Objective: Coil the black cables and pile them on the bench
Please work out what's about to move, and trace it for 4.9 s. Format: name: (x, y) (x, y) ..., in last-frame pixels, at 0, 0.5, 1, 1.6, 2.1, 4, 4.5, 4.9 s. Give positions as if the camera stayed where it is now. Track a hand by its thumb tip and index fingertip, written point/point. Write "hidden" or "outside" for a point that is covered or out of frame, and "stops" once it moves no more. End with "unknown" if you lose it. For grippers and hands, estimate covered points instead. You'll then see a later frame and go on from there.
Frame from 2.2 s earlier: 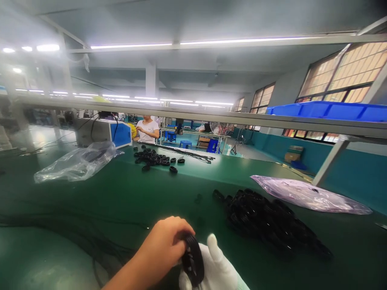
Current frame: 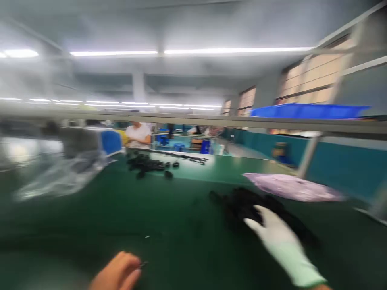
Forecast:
black cable: hidden (96, 255) (179, 247) (206, 282) (189, 275) (186, 269) (189, 272) (178, 274)

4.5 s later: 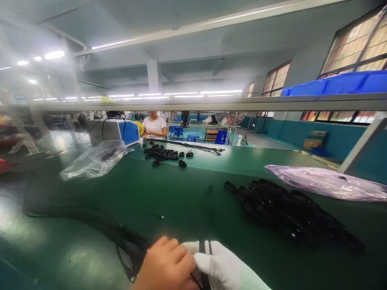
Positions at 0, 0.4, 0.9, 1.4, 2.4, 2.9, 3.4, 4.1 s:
black cable: (203, 256) (193, 255) (212, 245) (197, 257) (199, 273) (203, 268) (200, 256) (197, 265)
left hand: (196, 267)/(186, 272) (182, 248)/(184, 259) (188, 259)/(192, 270) (195, 258)/(190, 256) (188, 267)/(193, 267) (199, 261)/(212, 263) (188, 249)/(202, 249) (186, 249)/(191, 240)

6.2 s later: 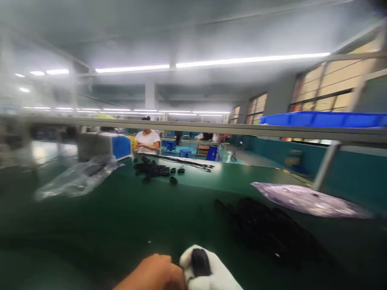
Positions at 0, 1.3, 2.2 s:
black cable: (200, 263) (195, 268) (183, 265)
left hand: outside (181, 261)/(192, 244) (182, 266)/(177, 267)

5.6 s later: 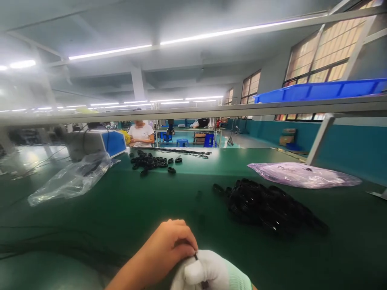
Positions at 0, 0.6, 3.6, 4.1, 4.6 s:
black cable: (197, 259) (212, 250) (187, 259) (199, 252) (183, 265)
right hand: (187, 269)/outside (202, 226)/(189, 236) unknown

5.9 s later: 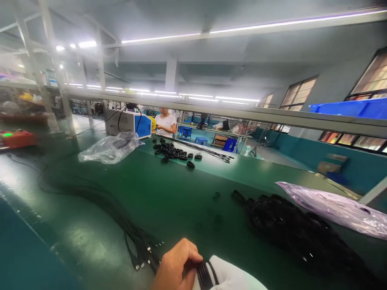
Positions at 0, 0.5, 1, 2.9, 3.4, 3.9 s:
black cable: (205, 275) (208, 272) (203, 267) (220, 240) (211, 249) (201, 260)
left hand: (191, 267)/(199, 267) (202, 263)/(215, 265) (190, 257)/(208, 262) (204, 244)/(197, 244) unknown

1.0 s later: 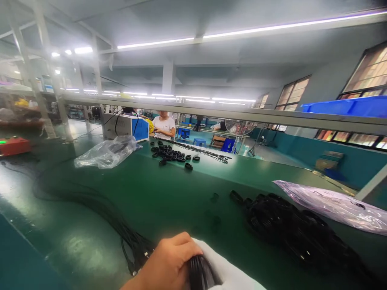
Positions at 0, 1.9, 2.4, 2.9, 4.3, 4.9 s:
black cable: (200, 271) (219, 242) (210, 253) (200, 264) (199, 252) (199, 246)
left hand: (188, 261)/(205, 266) (202, 247)/(196, 248) unknown

